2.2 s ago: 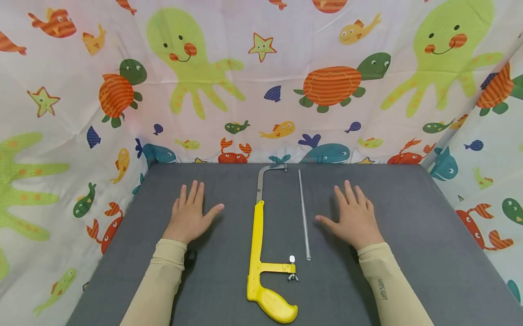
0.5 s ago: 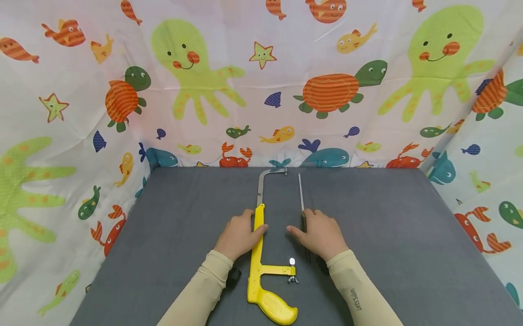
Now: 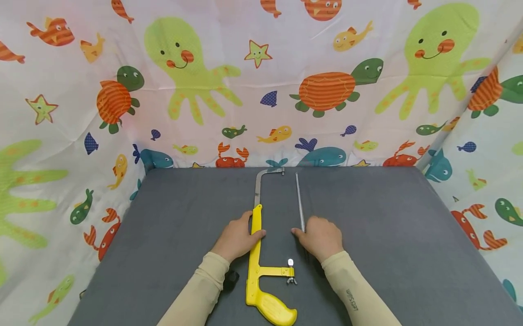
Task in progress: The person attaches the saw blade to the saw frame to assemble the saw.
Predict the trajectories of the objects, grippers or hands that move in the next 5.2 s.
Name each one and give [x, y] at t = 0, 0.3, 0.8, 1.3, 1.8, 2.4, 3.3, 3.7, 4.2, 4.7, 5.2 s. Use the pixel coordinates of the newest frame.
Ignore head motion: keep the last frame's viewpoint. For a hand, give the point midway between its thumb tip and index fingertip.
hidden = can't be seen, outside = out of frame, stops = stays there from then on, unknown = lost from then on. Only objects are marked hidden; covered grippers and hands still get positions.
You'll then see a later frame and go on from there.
thin metal saw blade: [301, 216] [301, 215] [301, 215] [301, 214] [299, 216] [290, 214] stops
right hand: [303, 234] [306, 234] [310, 233] [309, 233] [302, 229] [294, 228] [293, 227] [291, 228] stops

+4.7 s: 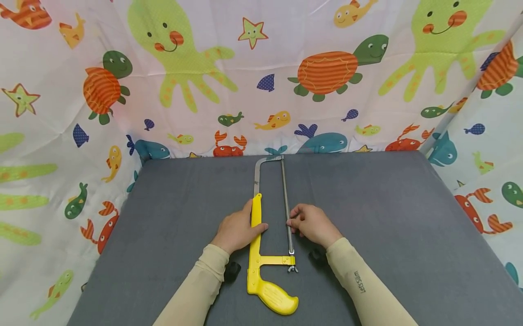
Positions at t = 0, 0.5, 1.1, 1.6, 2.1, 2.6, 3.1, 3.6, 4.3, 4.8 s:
left hand: [260, 211] [260, 211] [261, 217] [262, 221] stops
right hand: [290, 220] [290, 221] [294, 241] [298, 263] [293, 268] [292, 267] [293, 268] stops

